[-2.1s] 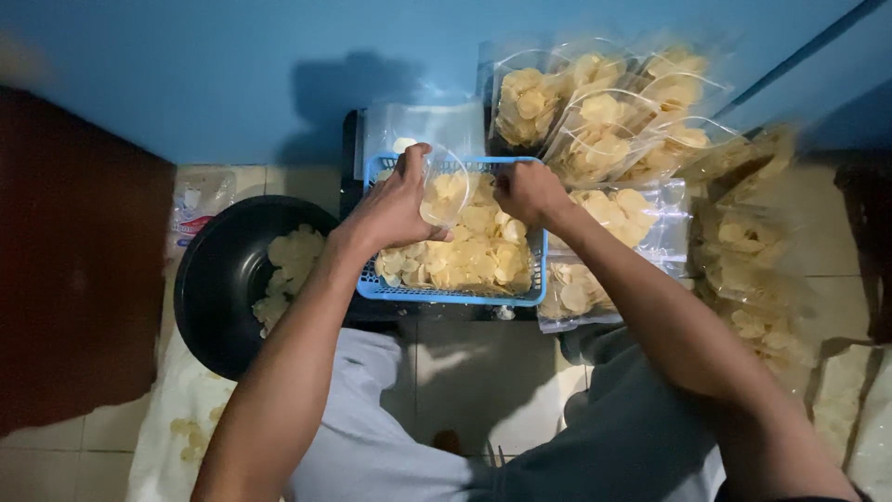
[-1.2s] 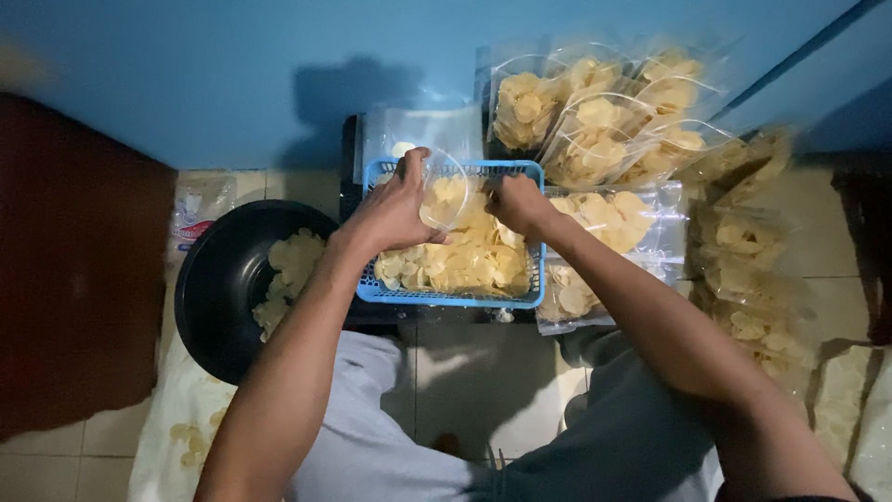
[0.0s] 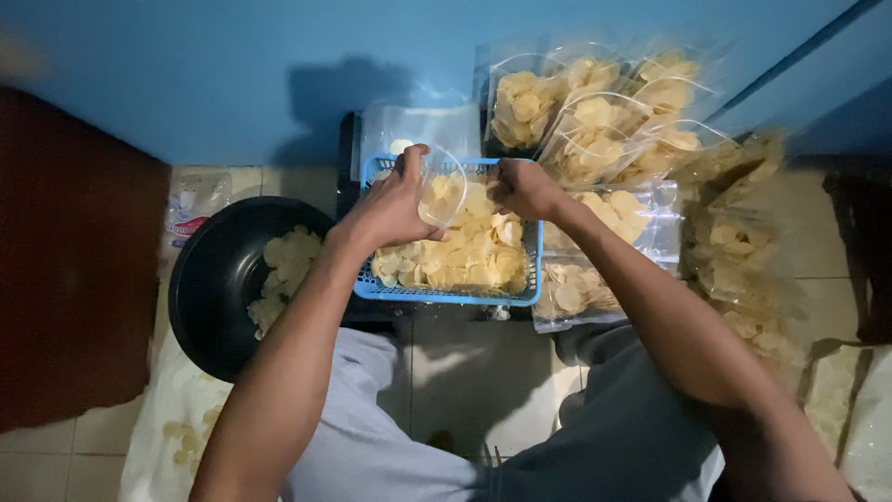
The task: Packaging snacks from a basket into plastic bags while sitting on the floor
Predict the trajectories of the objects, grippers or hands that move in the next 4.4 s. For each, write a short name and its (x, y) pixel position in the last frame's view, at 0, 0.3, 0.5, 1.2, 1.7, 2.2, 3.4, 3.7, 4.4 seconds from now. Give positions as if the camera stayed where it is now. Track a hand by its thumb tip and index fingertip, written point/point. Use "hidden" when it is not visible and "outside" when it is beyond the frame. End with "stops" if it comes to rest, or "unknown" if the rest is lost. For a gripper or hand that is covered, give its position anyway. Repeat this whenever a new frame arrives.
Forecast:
round pale yellow chip: (493, 181) (495, 140) (492, 164) hidden hidden hidden hidden hidden hidden
round pale yellow chip: hidden hidden hidden hidden hidden hidden (505, 132) (478, 170) (478, 171)
right hand: (489, 193)/(491, 183) (498, 144)/(497, 130) (484, 170)/(484, 151) (490, 161)/(463, 144) (493, 232)/(512, 221) (512, 222)/(517, 223) (515, 129)/(517, 136) (487, 161)/(483, 164) (486, 172)/(488, 156)

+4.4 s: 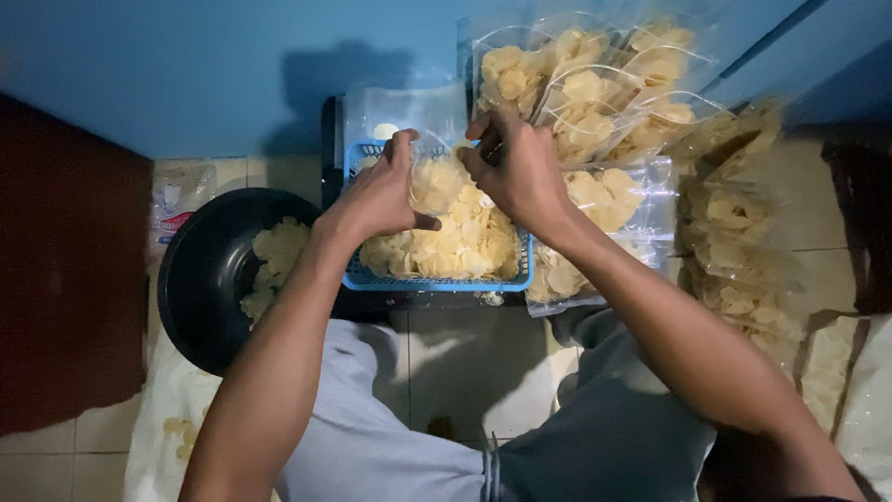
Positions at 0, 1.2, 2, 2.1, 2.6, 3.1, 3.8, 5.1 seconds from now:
clear zip bag partly filled with chips: (436, 181) (435, 177) (434, 179) (434, 180) (437, 180) (436, 182) (381, 121) (411, 164)
left hand: (439, 226)/(419, 140) (435, 221)/(419, 136) (434, 220)/(419, 137) (434, 222)/(418, 140) (434, 223)/(420, 140) (442, 225)/(420, 139) (422, 155)/(353, 109) (432, 206)/(389, 120)
right hand: (469, 154)/(471, 137) (485, 233)/(497, 219) (500, 208)/(497, 193) (504, 195)/(502, 179) (496, 126)/(492, 120) (471, 128)/(462, 118) (462, 241)/(470, 169) (514, 169)/(503, 166)

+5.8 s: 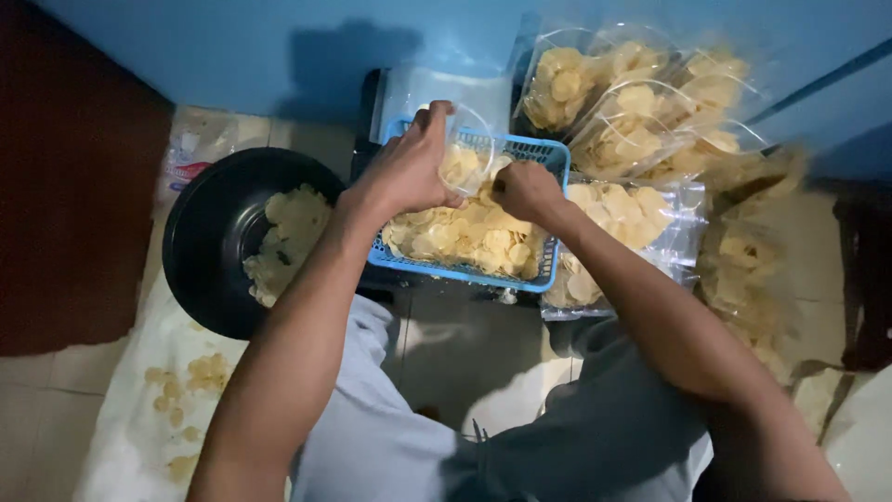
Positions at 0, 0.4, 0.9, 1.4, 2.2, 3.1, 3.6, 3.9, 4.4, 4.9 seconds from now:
clear zip bag partly filled with chips: (464, 159) (464, 167) (471, 171) (482, 171) (483, 169) (473, 171) (437, 185) (457, 182) (462, 191) (475, 193)
round pale yellow chip: hidden (511, 164) (501, 144) (521, 137) (518, 132) hidden hidden hidden hidden hidden
round pale yellow chip: hidden hidden hidden hidden hidden hidden hidden hidden (522, 180) (541, 147)
left hand: (460, 204)/(454, 113) (453, 213)/(454, 128) (470, 221)/(459, 136) (474, 221)/(468, 138) (483, 218)/(474, 132) (483, 163)/(424, 87) (462, 223)/(416, 134) (466, 238)/(445, 148) (461, 242)/(444, 161) (471, 242)/(457, 160)
right hand: (492, 197)/(498, 193) (522, 162)/(519, 153) (511, 131)/(516, 131) (527, 118)/(537, 128) (528, 117)/(536, 126) (557, 143)/(557, 153) (518, 213)/(514, 205) (500, 210)/(503, 207) (537, 184)/(534, 174) (550, 159)/(553, 145)

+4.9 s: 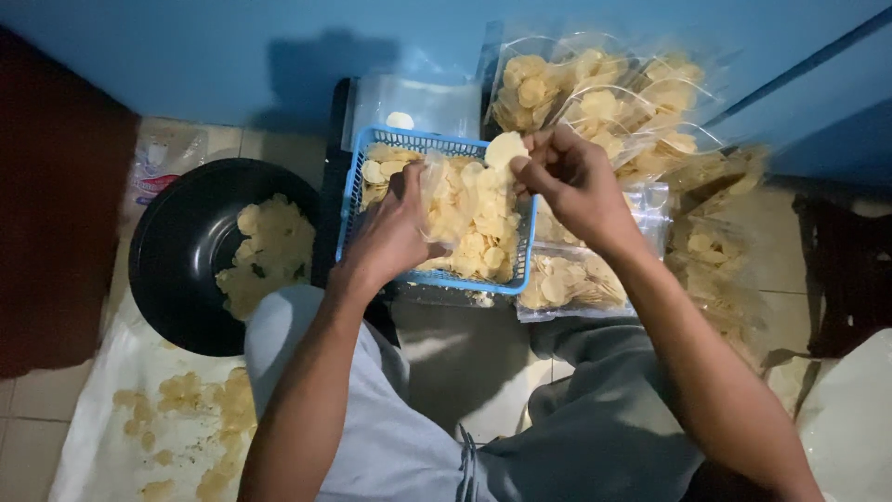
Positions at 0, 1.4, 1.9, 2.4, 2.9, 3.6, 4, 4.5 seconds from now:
clear zip bag partly filled with chips: (445, 201) (456, 204) (442, 188) (439, 191) (437, 195) (427, 177) (428, 176) (432, 189)
round pale yellow chip: (506, 155) (459, 181) hidden hidden hidden hidden hidden hidden
left hand: (443, 249)/(426, 169) (462, 246)/(436, 169) (448, 232)/(424, 177) (455, 266)/(440, 228) (463, 248)/(415, 175) (452, 206)/(370, 115) (440, 213)/(390, 127) (439, 229)/(404, 148)
right hand: (514, 166)/(517, 153) (478, 179)/(471, 176) (472, 178)/(472, 180) (455, 181)/(486, 109) (460, 202)/(441, 153) (454, 195)/(475, 127) (466, 185)/(458, 164) (485, 218)/(481, 202)

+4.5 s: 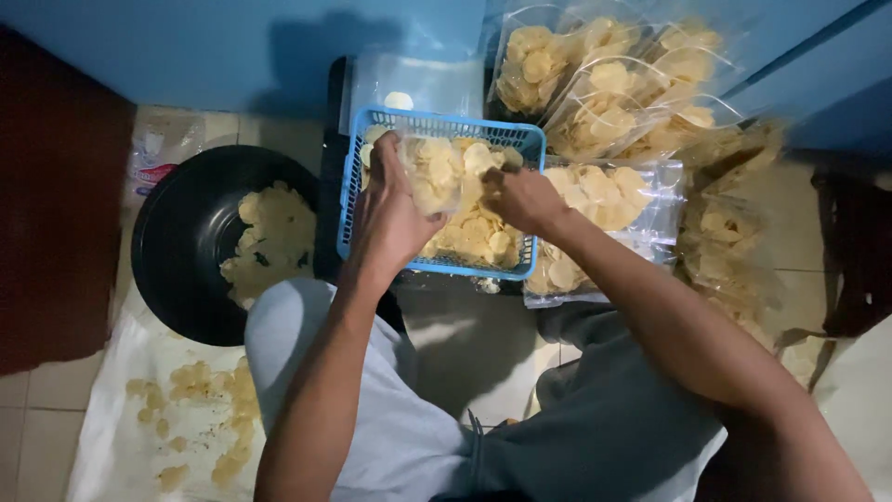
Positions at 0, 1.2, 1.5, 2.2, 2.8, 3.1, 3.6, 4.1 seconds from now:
round pale yellow chip: hidden (501, 141) (483, 150) hidden hidden hidden hidden hidden
left hand: (441, 215)/(401, 131) (441, 230)/(411, 149) stops
right hand: (490, 202)/(485, 185) (512, 141)/(515, 130) (505, 139)/(488, 124) (491, 190)/(493, 189) (496, 189)/(489, 178) (496, 182)/(505, 180) (480, 219)/(481, 205) (490, 185)/(490, 169)

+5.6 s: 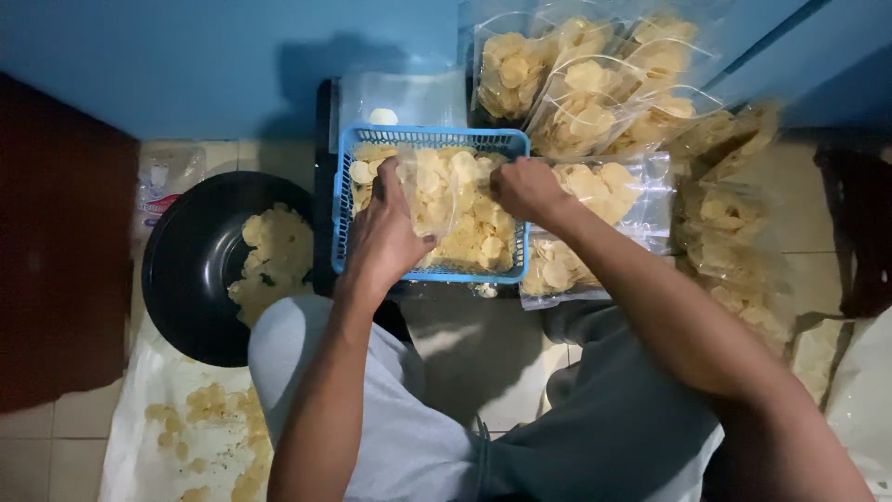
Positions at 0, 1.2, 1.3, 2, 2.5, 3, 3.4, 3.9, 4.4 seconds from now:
clear zip bag partly filled with chips: (428, 194) (428, 193) (427, 193) (432, 193) (441, 187) (436, 181) (427, 182) (425, 185) (450, 188)
left hand: (431, 240)/(397, 163) (431, 240)/(399, 164) (430, 238)/(397, 164) (431, 239)/(402, 162) (444, 231)/(411, 153) (441, 223)/(410, 144) (429, 227)/(395, 150) (421, 231)/(390, 154) (438, 231)/(411, 148)
right hand: (495, 196)/(500, 197) (495, 219)/(495, 211) (494, 222)/(493, 207) (503, 206)/(496, 197) (493, 200)/(496, 201) (515, 178)/(522, 180) (479, 192)/(478, 181) (479, 195)/(473, 185) (456, 169)/(471, 133)

